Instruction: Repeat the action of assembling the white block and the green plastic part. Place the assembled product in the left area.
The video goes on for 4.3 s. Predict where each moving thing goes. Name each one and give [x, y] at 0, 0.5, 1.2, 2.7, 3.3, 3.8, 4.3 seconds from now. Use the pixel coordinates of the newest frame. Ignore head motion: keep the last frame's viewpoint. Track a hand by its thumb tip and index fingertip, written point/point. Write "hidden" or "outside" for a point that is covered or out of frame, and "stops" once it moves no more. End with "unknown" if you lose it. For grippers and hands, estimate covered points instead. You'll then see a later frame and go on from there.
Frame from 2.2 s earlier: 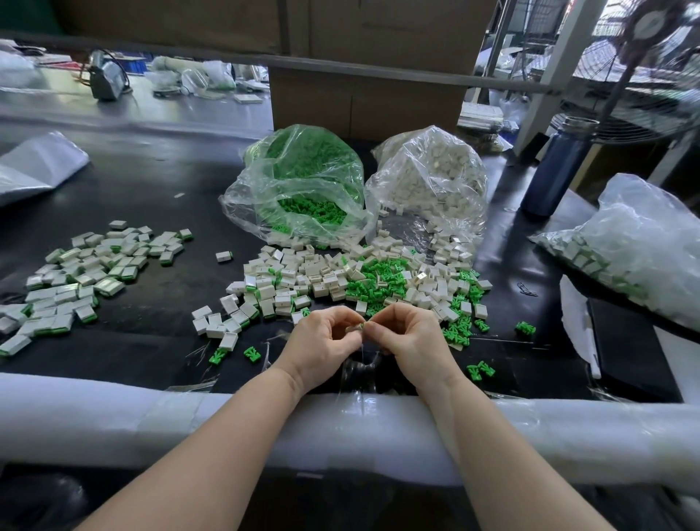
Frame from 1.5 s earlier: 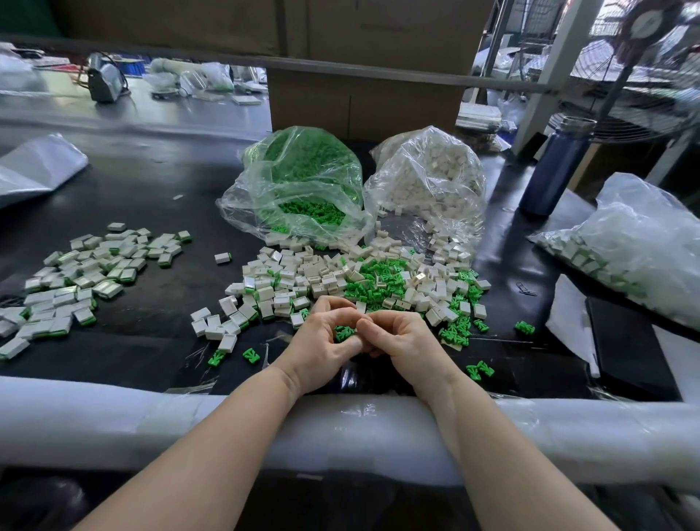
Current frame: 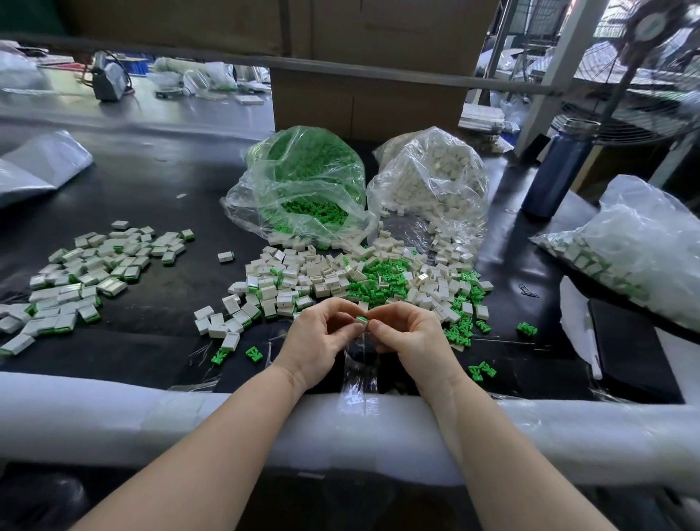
small white block: [363, 305] [363, 305] [363, 305] [363, 305] [363, 305] [363, 327] [360, 321]
left hand: [363, 326]/[367, 317] [362, 323]/[364, 318] [362, 322]/[360, 324] [316, 310]/[308, 286] [334, 314]/[333, 306] [345, 316]/[343, 304] [359, 314]/[354, 310]
right hand: [365, 325]/[364, 319] [360, 329]/[365, 327] [362, 326]/[363, 324] [395, 316]/[385, 310] [376, 318]/[370, 298] [363, 320]/[362, 317] [358, 321]/[361, 310]

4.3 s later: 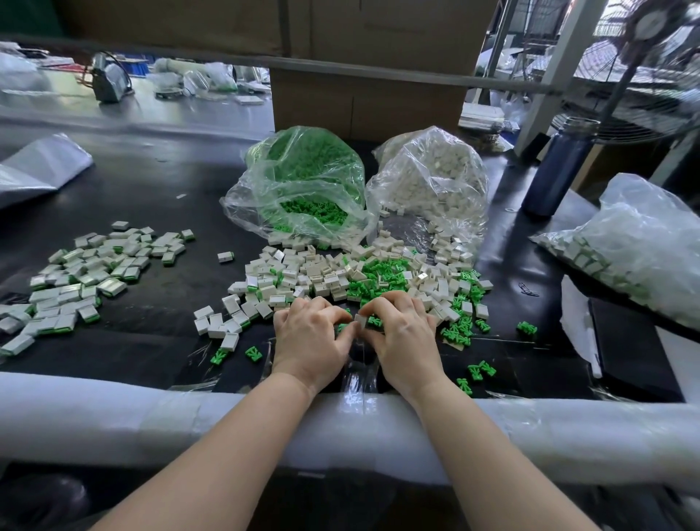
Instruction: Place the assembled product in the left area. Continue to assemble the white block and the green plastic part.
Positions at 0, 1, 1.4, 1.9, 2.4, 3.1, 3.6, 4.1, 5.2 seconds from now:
small white block: [360, 321] [361, 329] [362, 327] [361, 327] [363, 335] [364, 347] [365, 351] [361, 333] [363, 328]
small green plastic part: [375, 322] [370, 322] [367, 322] [365, 326] [365, 328] [365, 337] hidden hidden [355, 324]
left hand: [359, 314]/[353, 309] [359, 325]/[359, 326] [364, 329]/[365, 326] [360, 324]/[365, 324] [361, 332]/[367, 332] [365, 342]/[369, 338] [365, 347]/[371, 342] [372, 343]/[368, 324] [369, 330]/[372, 323]
right hand: [358, 320]/[361, 310] [375, 318]/[376, 316] [369, 321]/[362, 317] [366, 326]/[363, 323] [364, 332]/[369, 328] [363, 347]/[369, 338] [364, 352]/[368, 341] [368, 322]/[371, 324] [367, 321]/[369, 321]

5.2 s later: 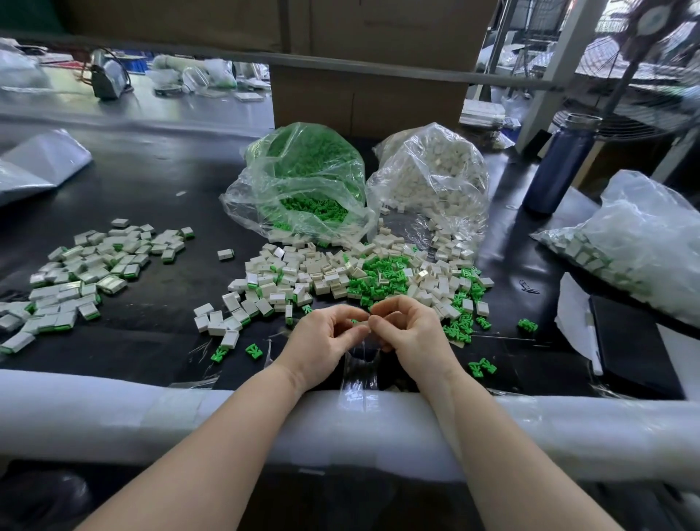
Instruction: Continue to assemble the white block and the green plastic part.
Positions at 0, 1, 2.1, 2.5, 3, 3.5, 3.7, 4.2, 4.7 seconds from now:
left hand: [369, 327]/[372, 320] [367, 326]/[372, 324] [363, 336]/[376, 330] [361, 334]/[375, 326] [361, 338]/[375, 331] stops
right hand: [367, 319]/[369, 318] [363, 323]/[368, 327] [356, 323]/[348, 331] [357, 320]/[349, 328] [358, 325]/[352, 337] stops

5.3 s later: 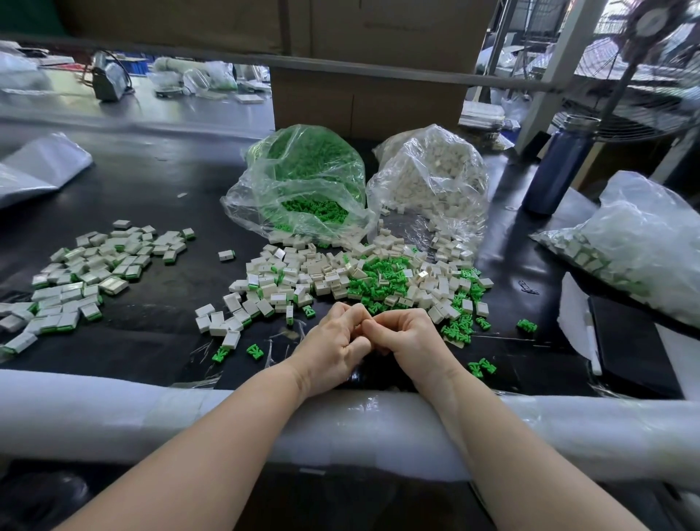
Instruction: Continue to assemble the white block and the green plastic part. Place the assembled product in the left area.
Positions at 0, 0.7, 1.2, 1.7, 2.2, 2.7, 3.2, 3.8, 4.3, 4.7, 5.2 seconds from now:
small white block: hidden [361, 324] [361, 326] [360, 324] [366, 325] [365, 350] stops
small white block: hidden hidden hidden hidden hidden [424, 306] [428, 308] [364, 321] [365, 337] [357, 334] [357, 321]
small green plastic part: hidden hidden hidden hidden hidden [400, 324] [400, 324] [400, 324] [400, 324] [405, 318] [368, 321]
left hand: [369, 341]/[374, 336] [356, 315]/[363, 314] [355, 318]/[356, 321] [353, 316]/[354, 322] [363, 329]/[357, 319] [366, 342]/[372, 332] [369, 337]/[371, 333] [364, 324]/[364, 307] [361, 323]/[372, 303] [363, 332]/[367, 325] [352, 319]/[358, 313]
right hand: [361, 323]/[355, 336] [361, 325]/[361, 318] [365, 322]/[359, 318] [367, 318]/[359, 317] [368, 322]/[358, 320] [415, 305]/[412, 294] [433, 311]/[428, 293] [364, 318]/[360, 312] [407, 312]/[396, 300] [399, 310]/[397, 306] [369, 322]/[369, 318]

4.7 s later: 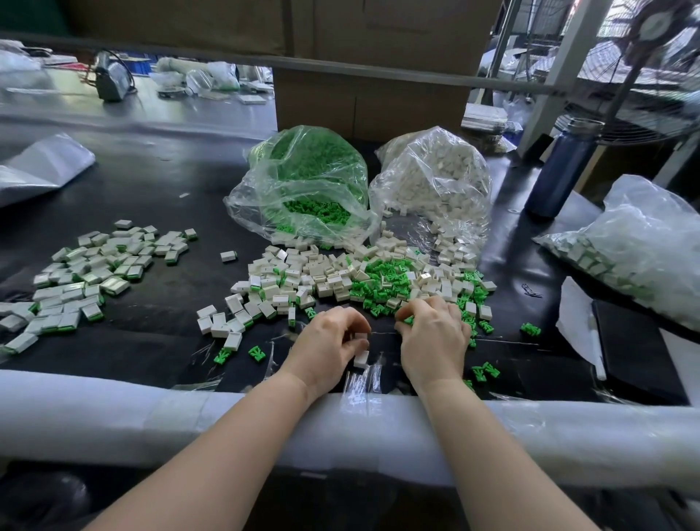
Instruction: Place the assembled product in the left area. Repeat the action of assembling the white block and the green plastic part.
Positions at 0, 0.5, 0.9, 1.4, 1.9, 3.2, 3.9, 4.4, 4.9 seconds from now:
small white block: [360, 337] [360, 323] [361, 323] [363, 334] [365, 344] [364, 338] [364, 323] stops
small green plastic part: [408, 321] [371, 324] [368, 323] [367, 327] hidden [368, 334] [372, 322] stops
left hand: [365, 334]/[369, 328] [355, 322]/[361, 315] [357, 321]/[362, 316] [360, 327]/[368, 328] [363, 336]/[371, 338] [364, 329]/[362, 345] [367, 324]/[364, 323] [361, 331]/[366, 330] [362, 325]/[367, 324]
right hand: [401, 313]/[400, 309] [372, 325]/[372, 321] [369, 326]/[371, 323] [366, 336]/[370, 326] [366, 345]/[370, 337] [368, 331]/[369, 337] [373, 322]/[372, 318] [367, 329]/[365, 333] [369, 325]/[368, 329]

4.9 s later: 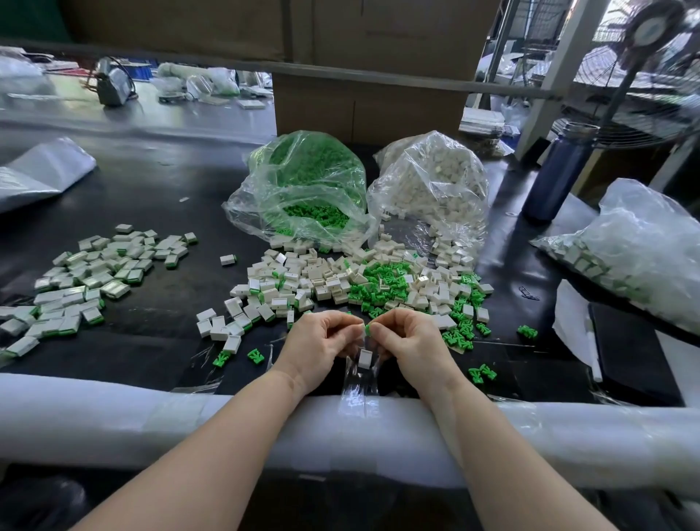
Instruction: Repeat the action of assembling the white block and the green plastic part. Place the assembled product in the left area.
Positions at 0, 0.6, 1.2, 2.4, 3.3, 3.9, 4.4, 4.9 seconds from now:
left hand: [360, 328]/[365, 326] [364, 336]/[366, 335] [363, 334]/[369, 333] [367, 342]/[377, 338] [369, 328]/[373, 325] [365, 331]/[368, 323] [313, 310]/[303, 290] [330, 319]/[310, 287]
right hand: [367, 327]/[366, 331] [363, 336]/[364, 341] [358, 334]/[363, 336] [359, 328]/[353, 343] [367, 310]/[357, 326] [368, 321]/[369, 324] [427, 312]/[423, 308] [434, 317]/[436, 312]

